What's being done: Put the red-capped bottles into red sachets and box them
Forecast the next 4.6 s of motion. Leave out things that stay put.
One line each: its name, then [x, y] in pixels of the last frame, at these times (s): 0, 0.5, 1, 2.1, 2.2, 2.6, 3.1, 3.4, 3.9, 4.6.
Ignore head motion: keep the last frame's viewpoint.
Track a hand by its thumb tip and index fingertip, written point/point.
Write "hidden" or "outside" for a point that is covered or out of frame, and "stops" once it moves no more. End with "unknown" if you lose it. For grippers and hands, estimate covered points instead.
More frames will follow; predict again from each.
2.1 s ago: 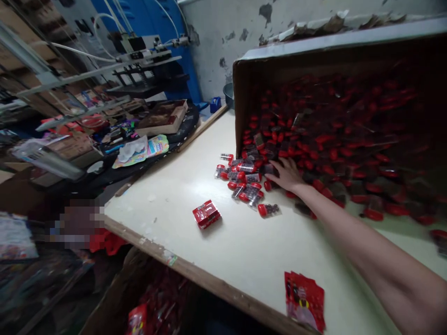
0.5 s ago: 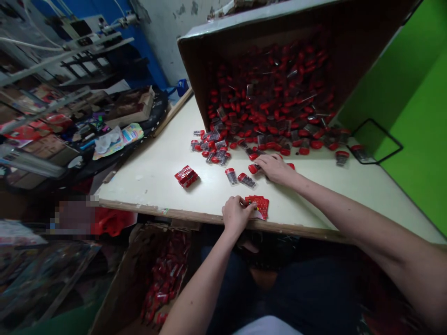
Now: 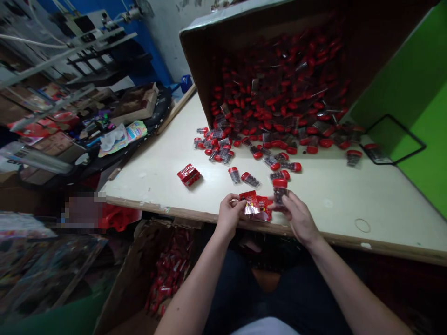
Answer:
red-capped clear bottle: [280, 192] [274, 209] [265, 220] [264, 220] [264, 219] [262, 219] [259, 219] [253, 218] [255, 223] [251, 217]
red printed sachet: [250, 204] [248, 206] [241, 203] [250, 202] [251, 201] [249, 201] [248, 202] [239, 202] [247, 211] [247, 214]
left hand: [249, 200]/[242, 201] [251, 203]/[252, 204] [244, 197]/[243, 201] [258, 209]/[262, 210] [258, 209]/[262, 209] [258, 210]/[262, 213] [257, 211]/[260, 215] [246, 206]/[251, 209] [254, 220]/[261, 220] [256, 225]/[262, 225]
right hand: [282, 196]/[274, 192] [276, 212]/[270, 207] [269, 226]/[262, 223] [266, 226]/[260, 225] [266, 226]/[260, 225] [266, 225]/[258, 222] [262, 221]/[254, 220] [260, 230]/[261, 213] [260, 231]/[261, 210] [257, 228]/[258, 209]

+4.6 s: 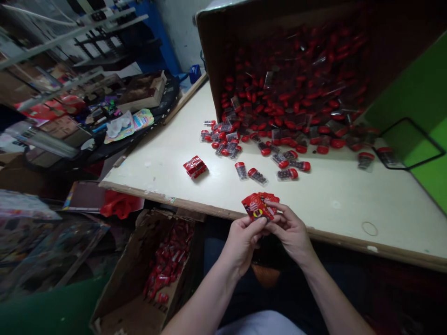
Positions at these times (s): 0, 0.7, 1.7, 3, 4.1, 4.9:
red-capped clear bottle: [288, 174] [289, 174] [298, 194] [283, 208] [268, 219] [267, 217]
red printed sachet: hidden [264, 206] [262, 199] [263, 199] [246, 197] [247, 196]
left hand: [266, 220]/[271, 220] [156, 243]/[150, 245] [260, 200]/[259, 205] [265, 201]/[258, 210] [249, 191]/[248, 195] [255, 195]/[254, 198]
right hand: [265, 224]/[266, 204] [280, 173]/[290, 169] [286, 199]/[295, 182] [276, 216]/[273, 201] [263, 227]/[264, 211] [264, 223]/[266, 210]

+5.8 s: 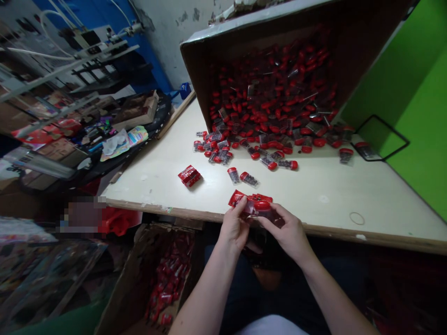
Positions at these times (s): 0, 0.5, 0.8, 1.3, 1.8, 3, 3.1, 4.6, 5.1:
red-capped clear bottle: [262, 210] [261, 213] [261, 212] [262, 215] [259, 216] [252, 215] [252, 215] [245, 222] [225, 215]
red printed sachet: [239, 201] [239, 200] [240, 201] [242, 202] [246, 199] [240, 196] [241, 196] [234, 202] [209, 197]
left hand: [247, 197]/[247, 200] [247, 198]/[248, 200] [250, 198]/[249, 201] [254, 205]/[256, 206] [254, 204]/[258, 209] [248, 201]/[252, 206] [248, 203]/[252, 207] [239, 208]/[242, 211] [213, 200]/[225, 201]
right hand: [261, 217]/[262, 207] [260, 219]/[260, 208] [260, 220]/[260, 208] [258, 223]/[258, 211] [258, 224]/[256, 213] [256, 220]/[253, 221] [255, 221]/[253, 220] [247, 229]/[248, 223] [225, 221]/[227, 219]

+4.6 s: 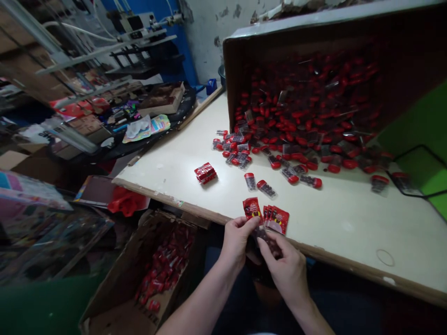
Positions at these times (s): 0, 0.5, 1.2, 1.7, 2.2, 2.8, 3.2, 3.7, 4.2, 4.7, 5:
red-capped clear bottle: [260, 234] [244, 224] [206, 203] [200, 194] [228, 187] [226, 187] [223, 188] [231, 188] [182, 212] hidden hidden
red printed sachet: [252, 211] [232, 202] [189, 183] [188, 180] [215, 171] [217, 173] [216, 179] [226, 184] [180, 209] hidden hidden
red-capped clear bottle: [250, 181] [250, 181] [250, 181] [250, 181] [250, 181] [250, 181] [250, 181] [250, 181] [250, 181] [246, 178] [296, 188]
left hand: [258, 218]/[258, 222] [237, 207]/[247, 210] [191, 188]/[204, 193] [187, 185]/[210, 188] [221, 175]/[228, 178] [221, 176]/[232, 185] [212, 170]/[228, 181] [224, 177]/[237, 186] [184, 208]/[191, 211] [235, 213]/[236, 216] [278, 215]/[269, 216]
right hand: [262, 242]/[262, 236] [245, 231]/[245, 228] [200, 212]/[206, 218] [197, 200]/[200, 213] [228, 198]/[233, 210] [226, 185]/[225, 199] [231, 200]/[236, 190] [237, 198]/[242, 184] [261, 197]/[262, 196] [245, 180]/[250, 179] [292, 190]/[295, 195]

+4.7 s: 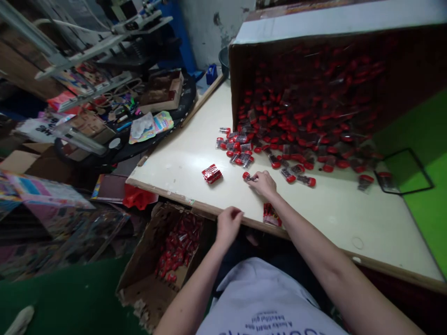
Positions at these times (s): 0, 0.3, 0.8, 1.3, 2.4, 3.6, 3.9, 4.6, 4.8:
red-capped clear bottle: [249, 179] [294, 190] [296, 198] [281, 204] [281, 204] [268, 206] [269, 206] [267, 207] [263, 212]
red printed sachet: [270, 215] [275, 213] [272, 213] [270, 212] [251, 195] [255, 191] [259, 189] [259, 191] [257, 195]
left hand: [242, 212]/[242, 214] [278, 212]/[269, 212] [265, 208]/[268, 208] [261, 207]/[263, 210] [253, 193]/[250, 202] [261, 196]/[263, 198] [266, 198]/[267, 199] [264, 196]/[265, 201] [263, 196]/[266, 203]
right hand: [249, 181]/[254, 179] [290, 194]/[292, 197] [293, 203]/[294, 205] [277, 206]/[282, 212] [278, 209]/[278, 209] [263, 212]/[266, 211] [264, 213]/[265, 211] [265, 214]/[266, 209] [269, 221]/[271, 203]

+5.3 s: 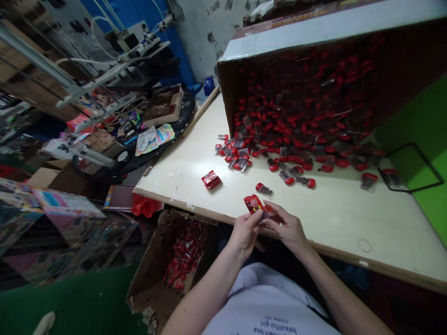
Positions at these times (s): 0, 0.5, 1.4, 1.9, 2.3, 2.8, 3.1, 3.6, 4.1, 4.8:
red-capped clear bottle: [263, 189] [263, 189] [291, 201] [277, 211] [263, 216] [268, 208] [264, 209] [268, 212] [266, 210] [262, 211]
red printed sachet: hidden hidden [269, 216] [258, 212] [249, 201] [250, 200] [249, 202] [243, 201] [246, 203] [246, 204]
left hand: [260, 210]/[266, 213] [261, 211]/[265, 214] [271, 215]/[264, 215] [258, 209]/[257, 217] [250, 196]/[254, 204] [250, 197]/[254, 203] [253, 202]/[256, 204] [246, 200]/[246, 202] [249, 202]/[251, 204] [257, 208]/[258, 207]
right hand: [264, 220]/[263, 202] [261, 218]/[260, 203] [290, 204]/[295, 203] [277, 215]/[282, 215] [266, 222]/[270, 217] [267, 214]/[273, 211] [266, 215]/[269, 213] [269, 217]/[273, 214] [267, 216]/[272, 212] [262, 217]/[265, 214]

